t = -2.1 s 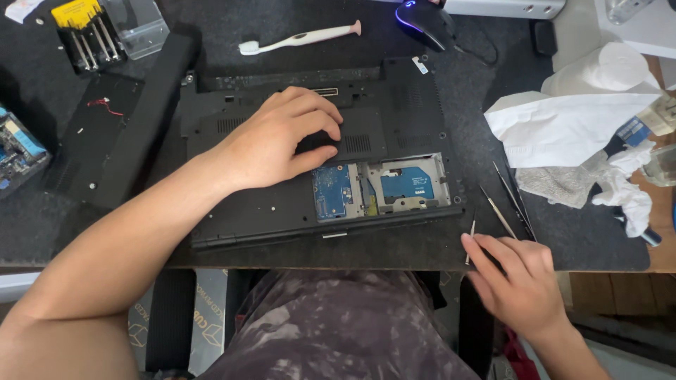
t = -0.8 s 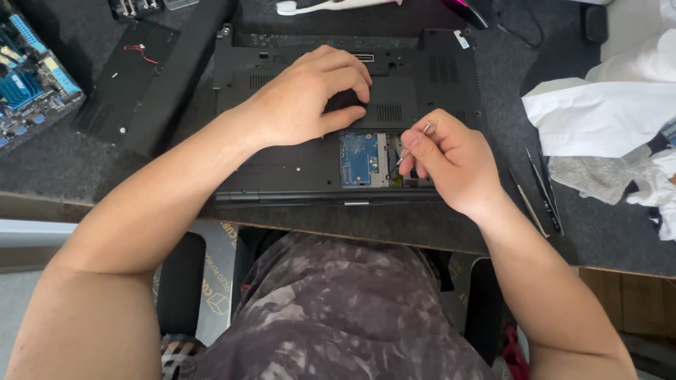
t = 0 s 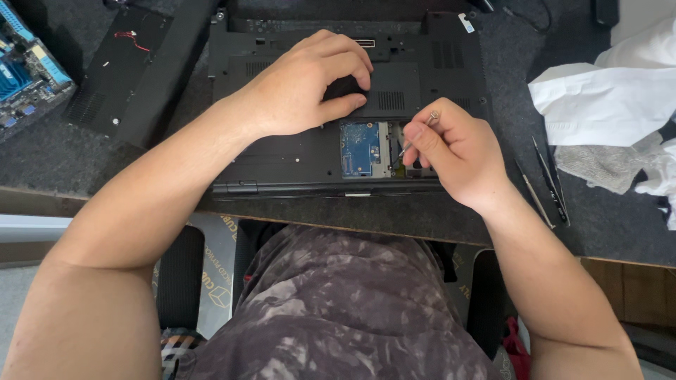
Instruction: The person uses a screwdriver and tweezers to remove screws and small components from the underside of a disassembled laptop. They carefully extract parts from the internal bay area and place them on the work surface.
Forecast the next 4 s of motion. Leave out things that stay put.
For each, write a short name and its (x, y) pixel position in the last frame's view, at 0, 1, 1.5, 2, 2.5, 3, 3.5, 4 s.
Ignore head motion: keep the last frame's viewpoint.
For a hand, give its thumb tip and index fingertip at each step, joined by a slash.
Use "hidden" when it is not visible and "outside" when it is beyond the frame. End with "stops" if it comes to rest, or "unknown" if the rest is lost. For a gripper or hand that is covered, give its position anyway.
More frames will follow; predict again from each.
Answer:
silver precision screwdriver: (416, 138) (415, 143) (423, 144) (426, 152) (425, 159) (426, 157) stops
left hand: (363, 101)/(363, 90) (363, 101)/(364, 89) (387, 164)/(386, 161) (386, 169)/(385, 169) (382, 168)/(383, 165) (379, 167)/(383, 164) (375, 158)/(371, 155) (374, 160)/(372, 155)
right hand: (411, 127)/(411, 139) (412, 131)/(411, 144) (414, 142)/(411, 156) (414, 154)/(408, 163) (413, 162)/(407, 165) (413, 160)/(407, 162) (414, 154)/(411, 160) (413, 154)/(409, 161)

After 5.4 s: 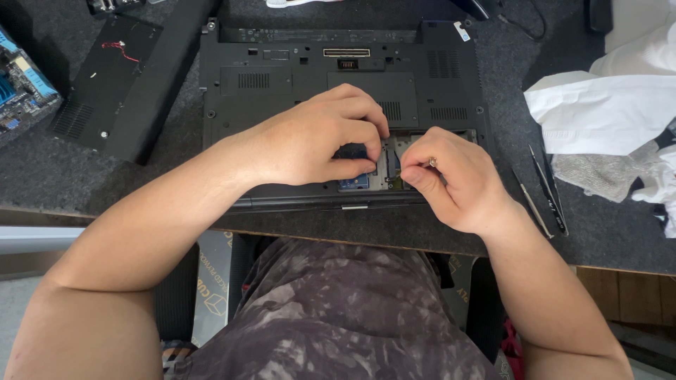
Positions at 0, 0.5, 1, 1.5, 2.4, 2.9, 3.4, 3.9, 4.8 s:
right hand: (409, 166)/(409, 169) (410, 169)/(408, 172) (405, 161)/(409, 164) (384, 174)/(408, 174) (403, 172)/(412, 174) (406, 165)/(415, 181) (375, 176)/(410, 163) (397, 167)/(441, 163) (401, 174)/(426, 174)

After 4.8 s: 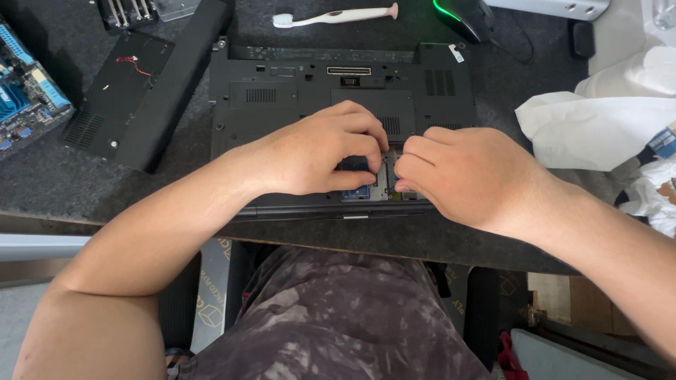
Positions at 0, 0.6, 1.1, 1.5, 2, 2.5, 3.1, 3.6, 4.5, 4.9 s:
silver precision screwdriver: hidden hidden hidden hidden hidden hidden (455, 140) (445, 174) (431, 158) (424, 151)
left hand: (372, 182)/(369, 177) (372, 181)/(371, 174) (370, 182)/(372, 174) (371, 182)/(372, 175) (370, 182)/(381, 170) (371, 183)/(373, 176) (375, 181)/(375, 177) (382, 181)/(402, 170) (403, 170)/(395, 176) (412, 154)/(392, 175)
right hand: (400, 183)/(423, 183) (395, 183)/(408, 190) (416, 181)/(401, 178) (417, 179)/(414, 188) (410, 187)/(392, 172) (403, 179)/(409, 184) (441, 129)/(496, 170) (429, 180)/(429, 178) (404, 183)/(406, 181) (411, 175)/(421, 175)

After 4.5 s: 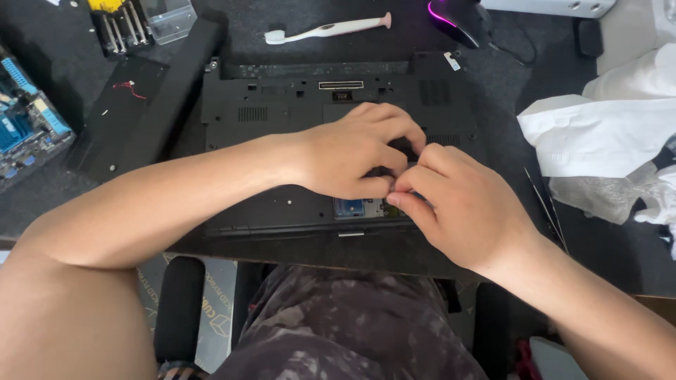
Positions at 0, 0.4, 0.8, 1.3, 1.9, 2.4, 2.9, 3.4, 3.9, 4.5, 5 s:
silver precision screwdriver: (423, 173) (416, 166) (407, 174) (406, 174) hidden hidden hidden hidden hidden (402, 180) (422, 205)
left hand: (395, 185)/(387, 191) (404, 169)/(386, 189) (410, 159)/(388, 183) (408, 154)/(402, 175) (411, 152)/(403, 174) (406, 146)/(413, 159) (408, 145)/(406, 160) (404, 149)/(399, 162) (406, 145)/(402, 159) (407, 146)/(403, 162) (404, 177)/(384, 177)
right hand: (397, 198)/(400, 195) (402, 190)/(413, 191) (392, 197)/(404, 193) (390, 199)/(399, 197) (380, 204)/(402, 200) (410, 196)/(412, 211) (397, 202)/(411, 204) (415, 199)/(409, 204) (415, 197)/(413, 208) (400, 192)/(420, 204) (415, 205)/(421, 206)

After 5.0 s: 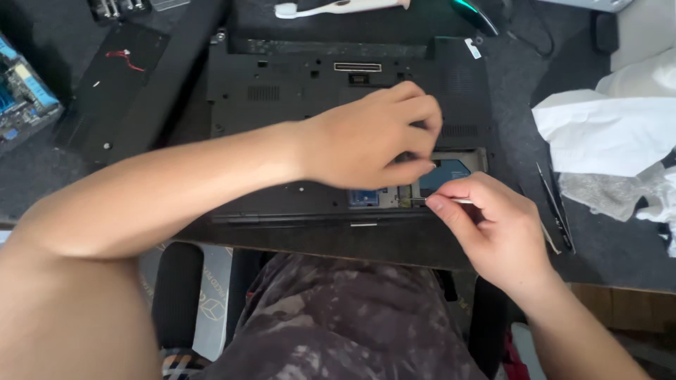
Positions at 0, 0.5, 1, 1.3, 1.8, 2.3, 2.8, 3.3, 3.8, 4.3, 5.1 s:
silver precision screwdriver: (441, 199) (438, 201) (439, 203) (441, 202) (442, 203) (546, 171) (540, 232) stops
black tweezers: (556, 208) (556, 208) (556, 208) (556, 208) (556, 208) (559, 202) (561, 199) (473, 238) (433, 254) (436, 260) (434, 253)
left hand: (430, 171)/(406, 169) (388, 233)/(391, 197) (386, 229)/(397, 193) (387, 228)/(397, 193) (389, 229)/(395, 189) (388, 223)/(394, 189) (387, 212)/(389, 191) (378, 212)/(383, 186) stops
right hand: (436, 200)/(441, 200) (425, 196)/(433, 203) (426, 196)/(434, 204) (425, 194)/(432, 204) (427, 193)/(432, 201) (550, 170)/(554, 174) (536, 200)/(554, 187) (444, 207)/(454, 184) (441, 215)/(441, 207) (432, 211)/(431, 208) (430, 212)/(429, 206)

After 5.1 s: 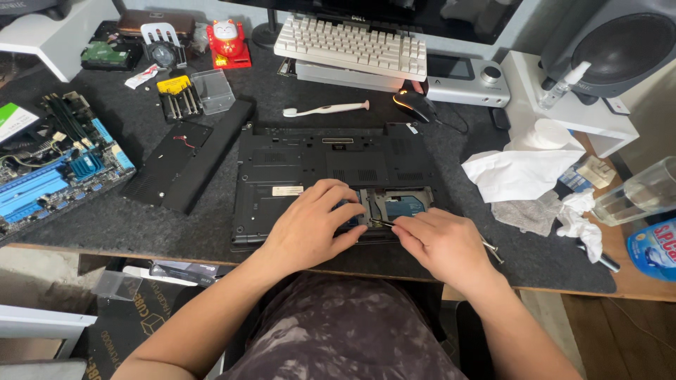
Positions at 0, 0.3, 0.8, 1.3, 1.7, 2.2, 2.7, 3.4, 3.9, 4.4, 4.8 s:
black tweezers: (392, 225) (391, 224) (390, 228) (390, 227) (402, 223) (402, 218) (403, 217) (403, 221) (400, 218) (399, 214) (403, 210)
left hand: (358, 230)/(359, 212) (359, 232)/(361, 210) (364, 240)/(368, 216) (365, 240)/(368, 217) (365, 253)/(366, 209) (364, 247)/(368, 208) (364, 245)/(368, 208) (365, 246)/(368, 208) (366, 245)/(368, 207) (367, 244)/(370, 207) (367, 244)/(366, 199)

